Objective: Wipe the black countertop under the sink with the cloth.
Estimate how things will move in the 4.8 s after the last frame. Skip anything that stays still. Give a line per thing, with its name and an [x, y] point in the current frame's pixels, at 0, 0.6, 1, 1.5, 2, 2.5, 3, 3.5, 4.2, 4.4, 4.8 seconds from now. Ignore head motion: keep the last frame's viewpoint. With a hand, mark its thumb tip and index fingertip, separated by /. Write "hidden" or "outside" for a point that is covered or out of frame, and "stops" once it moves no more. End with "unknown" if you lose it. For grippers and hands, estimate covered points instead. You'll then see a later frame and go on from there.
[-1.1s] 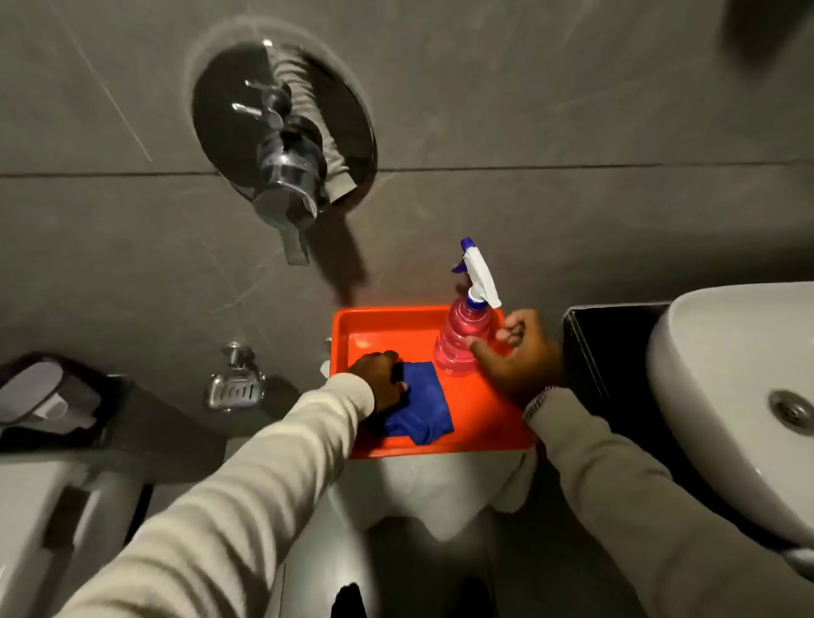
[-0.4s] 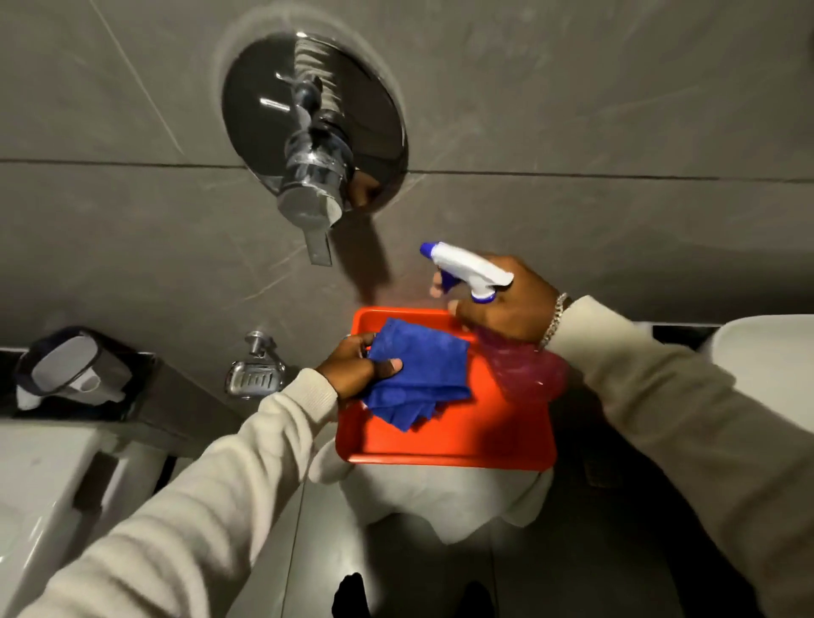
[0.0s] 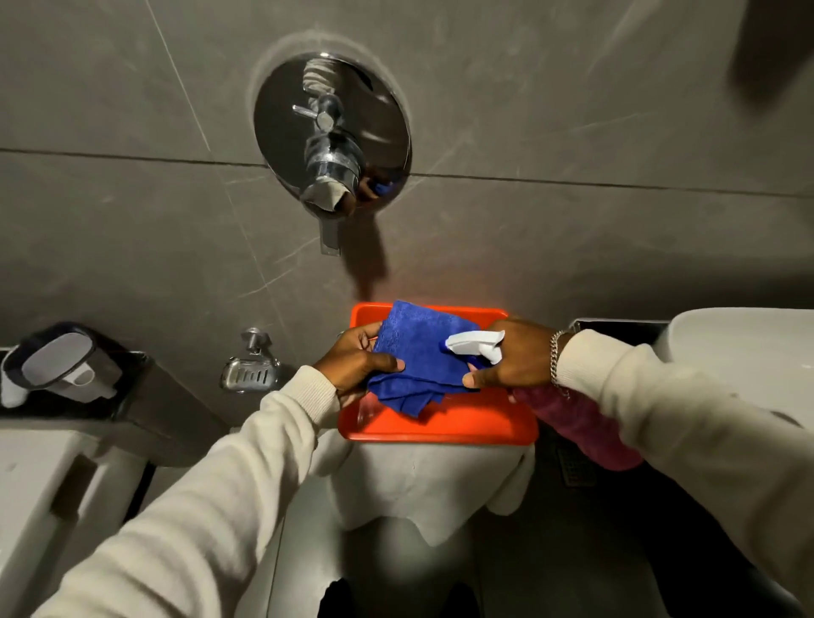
blue cloth: [420, 357] [419, 368] [415, 365] [395, 381] [458, 405] outside [753, 609] [756, 600] outside outside outside
pink spray bottle: [560, 405] [558, 416] [556, 403] [472, 320] stops
left hand: [401, 373]/[409, 336] [400, 380]/[413, 345] [392, 377]/[406, 343] [373, 393]/[382, 364] [423, 415]/[444, 389] [682, 526]/[700, 478] outside/[811, 466] outside outside outside outside
right hand: [463, 378]/[443, 340] [460, 392]/[447, 363] [467, 371]/[449, 348] [471, 280]/[468, 270] [511, 353]/[503, 353] outside [677, 601]/[690, 558] [696, 608]/[697, 565] [788, 599]/[796, 567] outside/[776, 575] outside

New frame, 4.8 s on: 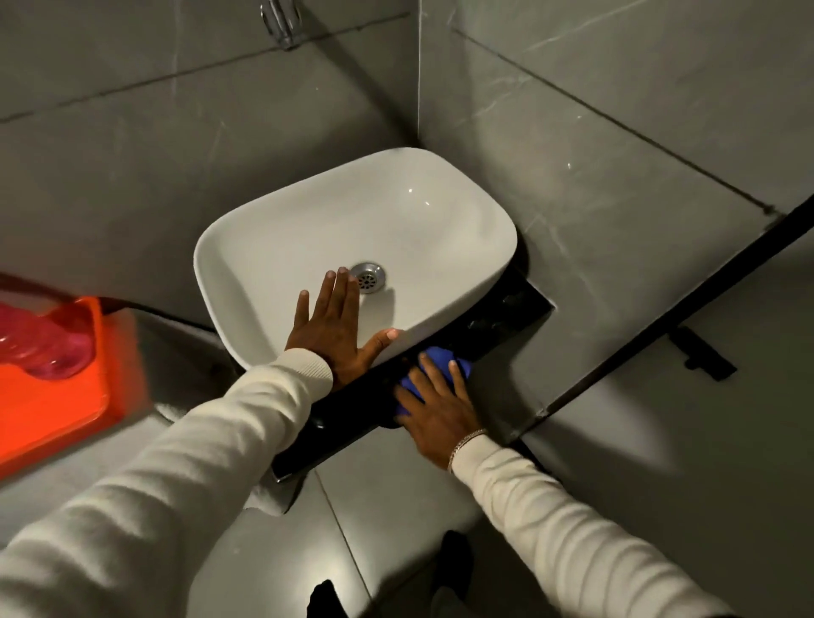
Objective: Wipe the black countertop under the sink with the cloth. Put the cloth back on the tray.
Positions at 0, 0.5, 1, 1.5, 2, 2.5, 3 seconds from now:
blue cloth: [432, 378] [484, 340] [516, 322] [516, 308] [365, 406] [178, 483] outside
left hand: [391, 332]/[351, 273] [431, 307]/[380, 261] [452, 298]/[406, 253] [419, 330]/[381, 272] [253, 356]/[208, 308] [184, 466]/[178, 453] outside
right hand: [402, 416]/[399, 388] [459, 369]/[452, 352] [488, 332]/[488, 312] [490, 312]/[497, 298] [343, 433]/[360, 392] [165, 496]/[183, 446] outside/[10, 384]

